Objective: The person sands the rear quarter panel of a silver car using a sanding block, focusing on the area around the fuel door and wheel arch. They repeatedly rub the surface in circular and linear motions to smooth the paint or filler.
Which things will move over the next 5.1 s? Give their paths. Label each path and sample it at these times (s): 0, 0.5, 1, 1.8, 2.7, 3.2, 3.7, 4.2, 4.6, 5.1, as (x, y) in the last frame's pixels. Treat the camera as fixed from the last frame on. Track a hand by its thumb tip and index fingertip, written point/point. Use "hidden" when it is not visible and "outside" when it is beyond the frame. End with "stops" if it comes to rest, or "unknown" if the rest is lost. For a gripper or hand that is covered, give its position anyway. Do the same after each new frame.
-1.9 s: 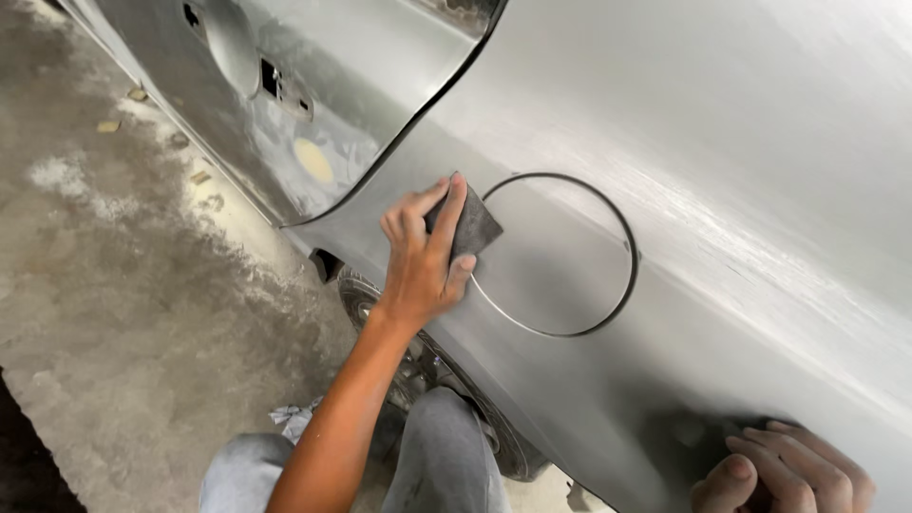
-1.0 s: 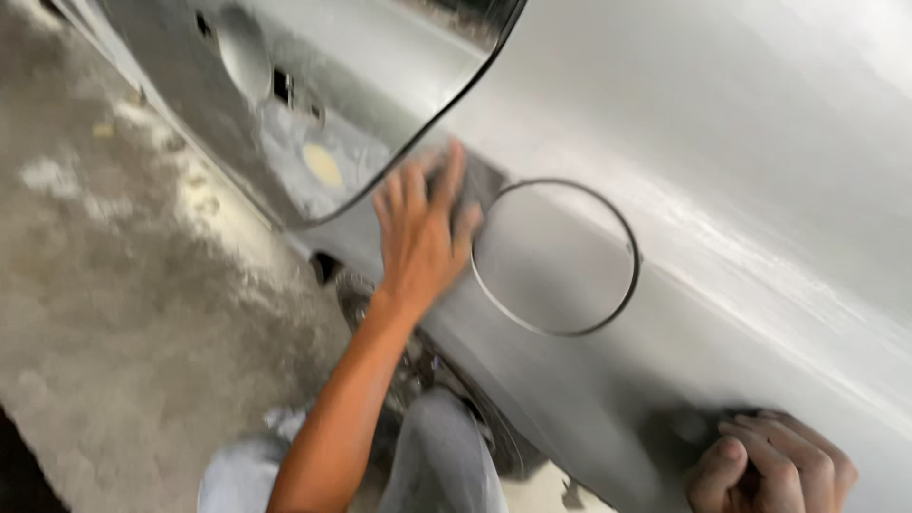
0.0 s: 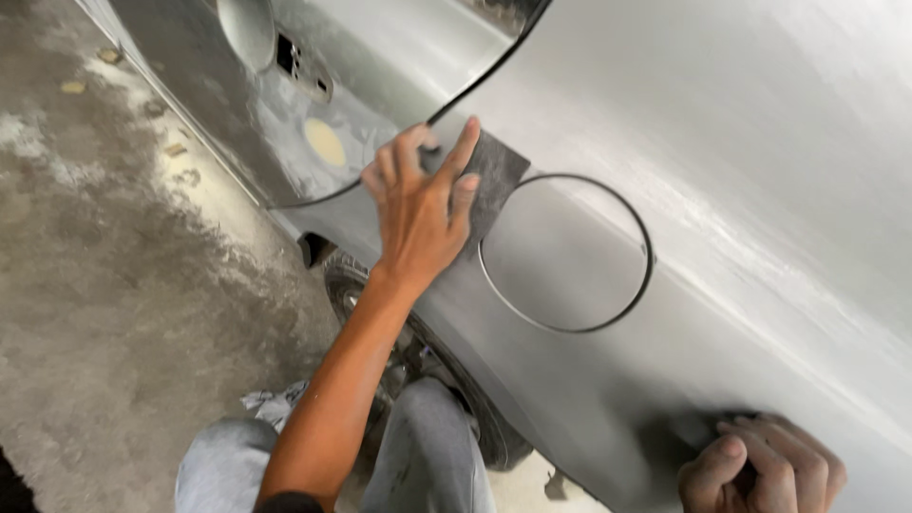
dark gray sandpaper sheet: (482, 182) (484, 186) (505, 192) (516, 227) (448, 271) (457, 198) (491, 196) (534, 220) (523, 240) (406, 197)
left hand: (500, 200)/(492, 146) (496, 199)/(484, 146) (514, 191)/(506, 132) (481, 202)/(484, 159) (446, 266)/(451, 245) (496, 246)/(471, 183) (541, 254)/(504, 159) (538, 255)/(531, 191) (536, 277)/(519, 208) (383, 194)/(366, 158)
right hand: (735, 424)/(737, 441) (741, 419)/(732, 431) (743, 425)/(731, 439) (744, 426)/(733, 440) (762, 437)/(753, 449) (793, 448)/(786, 458) (763, 420)/(769, 442) (762, 434)/(757, 449) (745, 430)/(742, 447) (723, 443)/(715, 460)

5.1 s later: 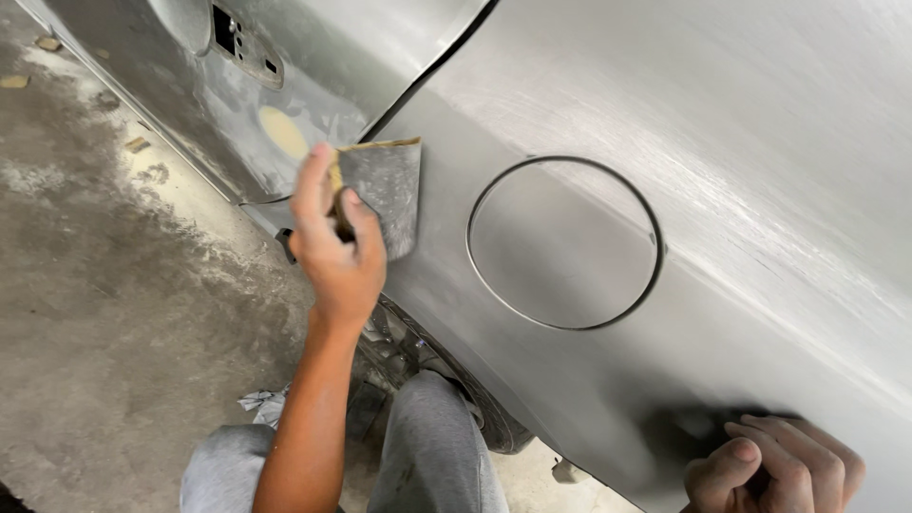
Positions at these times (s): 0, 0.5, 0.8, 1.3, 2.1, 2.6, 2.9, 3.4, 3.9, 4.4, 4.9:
dark gray sandpaper sheet: (378, 195) (410, 164) (441, 159) (460, 144) (449, 146) (450, 149) (445, 152) (483, 129) (433, 153) (404, 213) (385, 136)
left hand: (351, 194)/(325, 154) (429, 181)/(438, 146) (450, 182)/(489, 168) (456, 169)/(512, 163) (457, 156)/(514, 160) (450, 163)/(503, 162) (446, 158)/(500, 154) (474, 174)/(522, 175) (452, 176)/(494, 164) (414, 209)/(449, 182) (411, 181)/(446, 130)
right hand: (748, 435)/(739, 451) (733, 425)/(724, 442) (731, 430)/(726, 446) (744, 432)/(730, 452) (739, 443)/(725, 449) (735, 427)/(723, 444) (725, 427)/(718, 441) (761, 432)/(740, 437) (738, 431)/(721, 443) (725, 424)/(708, 440) (730, 433)/(709, 441)

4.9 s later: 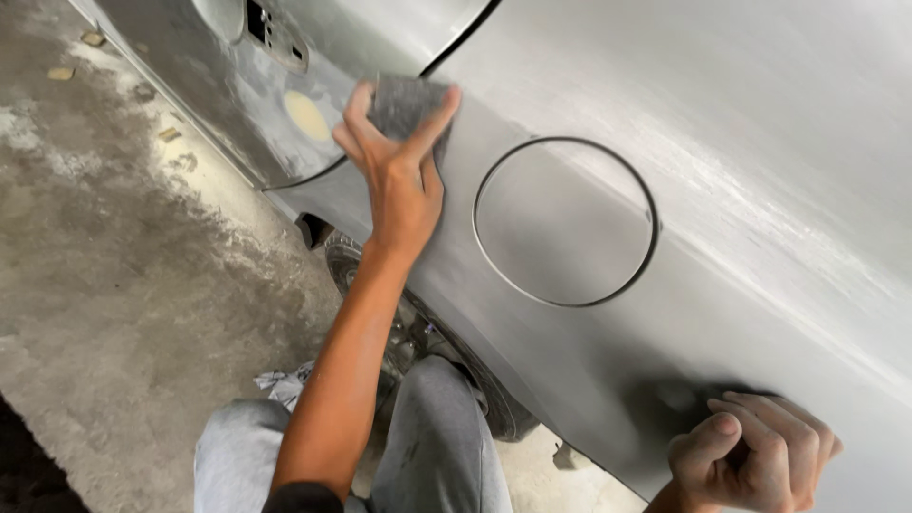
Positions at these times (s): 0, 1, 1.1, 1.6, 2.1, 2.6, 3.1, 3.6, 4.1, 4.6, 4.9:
dark gray sandpaper sheet: (410, 120) (424, 123) (437, 135) (441, 140) (425, 164) (451, 236) (458, 197) (457, 182) (427, 210) (434, 355) (438, 347)
left hand: (433, 166)/(469, 114) (444, 157)/(480, 107) (450, 163)/(475, 121) (443, 175)/(473, 123) (429, 195)/(449, 135) (478, 248)/(479, 208) (476, 221)/(473, 183) (469, 205)/(469, 168) (431, 210)/(427, 171) (421, 349)/(406, 308) (410, 359)/(429, 325)
right hand: (740, 419)/(719, 428) (738, 411)/(727, 421) (744, 413)/(729, 423) (746, 406)/(731, 419) (751, 387)/(727, 399) (761, 394)/(735, 402) (758, 400)/(733, 410) (753, 399)/(735, 411) (733, 388)/(740, 394) (441, 422)/(447, 352) (456, 393)/(438, 339)

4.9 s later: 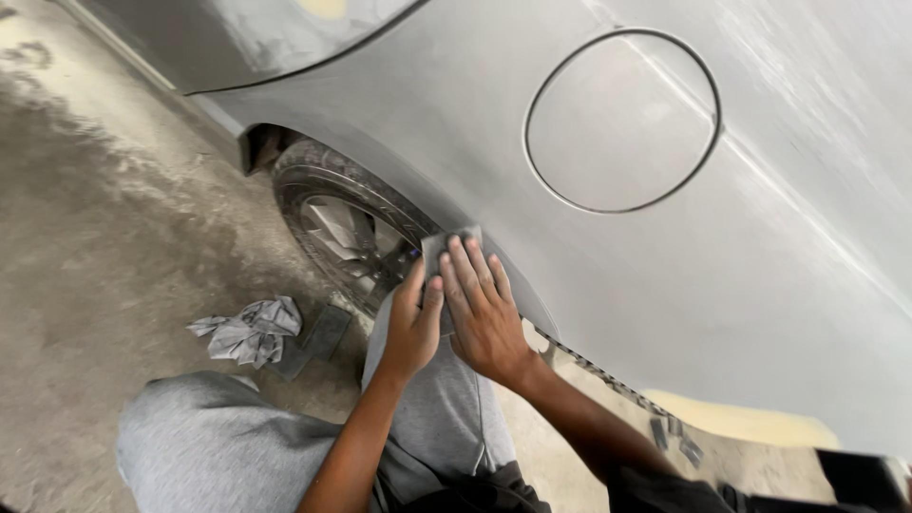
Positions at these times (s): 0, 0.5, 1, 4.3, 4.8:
dark gray sandpaper sheet: (455, 271) (501, 209) (755, 275) hidden hidden
left hand: (440, 281)/(444, 249) (408, 265)/(413, 229) (411, 265)/(417, 240) (371, 397)/(376, 397) (383, 397)/(393, 386)
right hand: (466, 314)/(452, 263) (507, 240)/(491, 190) (742, 298)/(755, 253) unknown

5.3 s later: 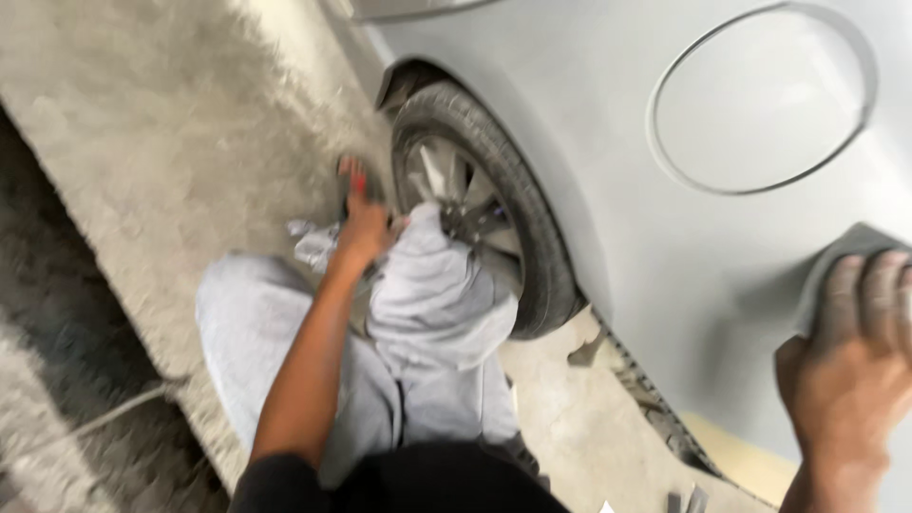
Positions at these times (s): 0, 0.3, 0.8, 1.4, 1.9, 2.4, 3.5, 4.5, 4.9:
dark gray sandpaper sheet: (855, 278) (866, 288) (849, 282) (834, 281) (851, 287) (868, 277) (819, 19) outside (649, 27)
left hand: (406, 220)/(392, 218) (502, 324)/(500, 313) (179, 219)/(176, 213) (287, 202)/(306, 185) (392, 199)/(394, 193) (405, 228)/(400, 214) (423, 197)/(419, 187) (396, 196)/(392, 187) (394, 196)/(389, 186)
right hand: (816, 337)/(839, 265) (826, 336)/(851, 260) (813, 353)/(837, 286) (793, 324)/(821, 268) (813, 324)/(827, 257) (823, 327)/(856, 243) (728, 114)/(753, 37) (688, 39)/outside (656, 66)/outside

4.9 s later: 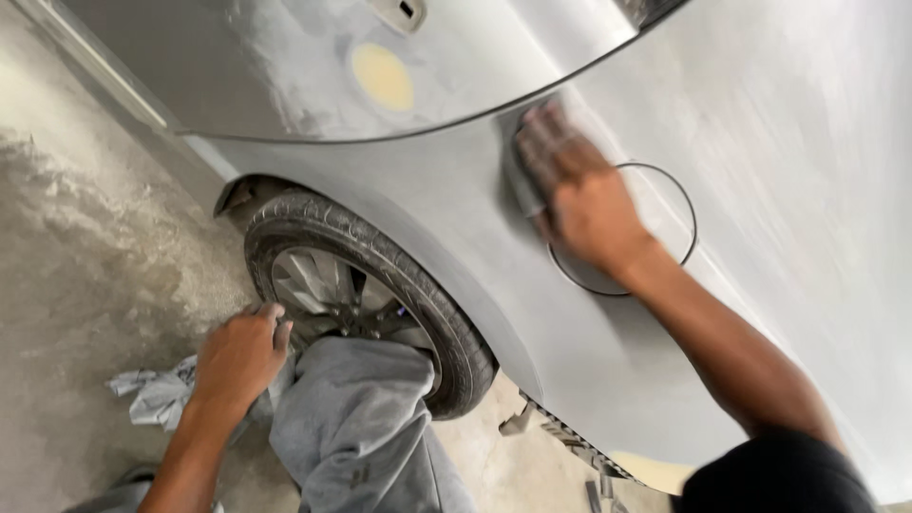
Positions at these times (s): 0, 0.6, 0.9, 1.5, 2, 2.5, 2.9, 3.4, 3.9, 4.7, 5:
dark gray sandpaper sheet: (539, 154) (546, 154) (561, 141) (558, 146) (547, 145) (535, 153) (550, 131) (551, 140) (528, 144) (594, 125) (580, 134)
left hand: (285, 325)/(274, 312) (272, 332)/(255, 329) (265, 335)/(245, 328) (266, 334)/(248, 323) (271, 334)/(253, 329) (270, 334)/(252, 326) (254, 342)/(235, 335) stops
right hand: (549, 182)/(542, 108) (542, 165)/(538, 115) (584, 148)/(578, 92) (599, 155)/(568, 111) (584, 140)/(550, 101) (574, 153)/(541, 103) (498, 204)/(545, 120) (548, 161)/(551, 116) (523, 153)/(530, 113) (593, 153)/(561, 106) (590, 150)/(568, 99)

